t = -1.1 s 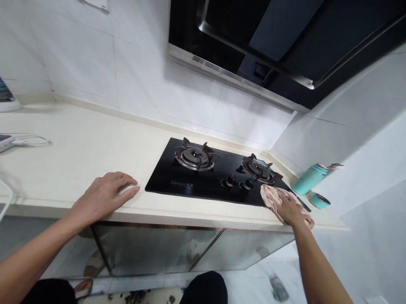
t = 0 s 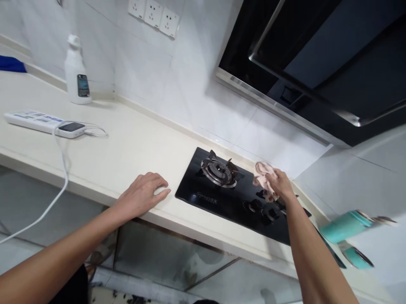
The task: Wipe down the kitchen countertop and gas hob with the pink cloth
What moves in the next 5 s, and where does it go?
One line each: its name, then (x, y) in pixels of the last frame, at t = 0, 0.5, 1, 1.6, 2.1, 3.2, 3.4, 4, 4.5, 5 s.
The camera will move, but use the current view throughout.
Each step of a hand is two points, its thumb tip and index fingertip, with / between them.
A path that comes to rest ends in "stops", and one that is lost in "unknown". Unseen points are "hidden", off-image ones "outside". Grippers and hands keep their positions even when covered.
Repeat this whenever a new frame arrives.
pink cloth: (265, 180) (240, 192) (217, 199) (199, 212) (319, 264) (212, 207) (200, 221) (330, 273) (315, 251) (332, 260)
left hand: (169, 190)/(166, 190) (170, 191)/(168, 190) (172, 188)/(171, 190) (166, 179)/(164, 184) (168, 187)/(165, 186) (168, 189)/(166, 187) (167, 188)/(164, 186) (167, 188)/(165, 186) (167, 188)/(164, 186) (163, 186)/(158, 184)
right hand: (264, 174)/(265, 173) (243, 196)/(239, 192) (213, 207)/(210, 199) (192, 222)/(195, 215) (315, 266)/(317, 270) (209, 218)/(209, 203) (201, 236)/(203, 219) (330, 277)/(332, 263) (317, 264)/(316, 248) (334, 262)/(336, 256)

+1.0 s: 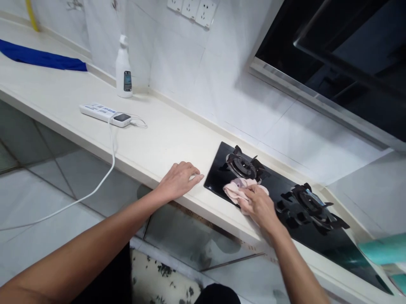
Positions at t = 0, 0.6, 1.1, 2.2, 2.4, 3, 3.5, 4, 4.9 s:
pink cloth: (242, 193) (226, 202) (353, 277) (238, 199) (226, 210) (367, 290) (350, 263) (370, 278) (228, 203)
left hand: (202, 176)/(199, 178) (198, 167)/(193, 172) (198, 175)/(194, 174) (198, 177)/(195, 175) (196, 176)/(193, 174) (197, 176)/(193, 174) (197, 176)/(192, 174) (192, 173)/(187, 172) (197, 175)/(195, 166)
right hand: (238, 199)/(234, 192) (220, 210)/(221, 204) (348, 278)/(349, 283) (233, 209)/(234, 195) (227, 224)/(229, 209) (367, 294)/(371, 281) (353, 277)/(353, 260) (372, 280)/(376, 276) (217, 208)/(226, 201)

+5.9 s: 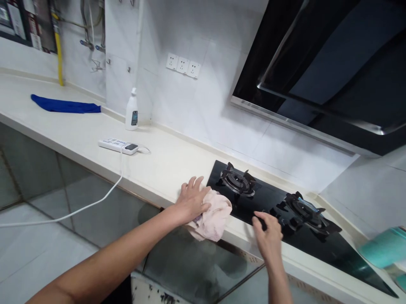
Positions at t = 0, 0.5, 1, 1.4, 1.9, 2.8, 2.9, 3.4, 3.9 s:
pink cloth: (211, 215) (239, 235) (177, 206) (114, 170) (169, 203) (197, 223) (167, 206) (115, 177) (208, 225)
left hand: (209, 205)/(211, 190) (253, 251)/(253, 236) (186, 206)/(182, 194) (116, 160)/(112, 158) (174, 203)/(156, 193) (199, 234)/(205, 216) (169, 218)/(173, 200) (121, 183)/(124, 169) (215, 239)/(217, 217)
right hand: (256, 217)/(254, 214) (267, 218)/(261, 217) (261, 221)/(262, 223) (261, 223)/(261, 223) (262, 222)/(260, 222) (264, 222)/(262, 224) (262, 223)/(261, 224) (266, 219)/(262, 221) (268, 217)/(261, 219)

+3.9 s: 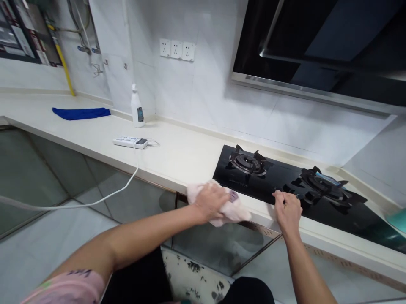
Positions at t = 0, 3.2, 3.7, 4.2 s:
pink cloth: (219, 204) (199, 178) (206, 184) (221, 167)
left hand: (227, 216)/(227, 197) (214, 176)/(215, 169) (214, 173)/(219, 166) (230, 164)/(231, 161)

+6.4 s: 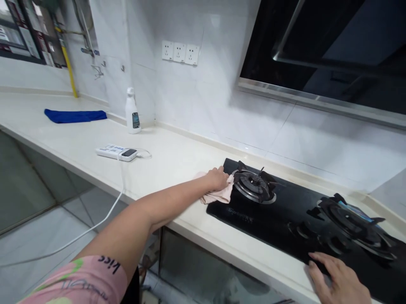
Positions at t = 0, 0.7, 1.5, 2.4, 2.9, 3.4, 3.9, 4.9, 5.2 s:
pink cloth: (216, 188) (234, 228) (206, 250) (326, 299) outside outside (299, 247) outside (352, 291)
left hand: (228, 185)/(227, 180) (256, 250)/(260, 238) (181, 242)/(195, 210) (179, 190)/(177, 188) (178, 190)/(177, 189) (177, 189)/(176, 189) (178, 189)/(177, 189) (176, 188)/(173, 186) (176, 187)/(172, 185)

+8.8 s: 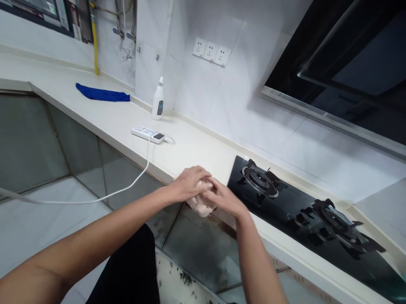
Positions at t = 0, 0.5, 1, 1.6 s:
pink cloth: (202, 198) (222, 210) (197, 196) (140, 157)
left hand: (207, 184)/(209, 178) (234, 232)/(235, 208) (196, 215)/(203, 196) (141, 171)/(143, 154)
right hand: (202, 191)/(201, 181) (255, 212)/(254, 207) (256, 214)/(255, 208) (254, 211)/(253, 206)

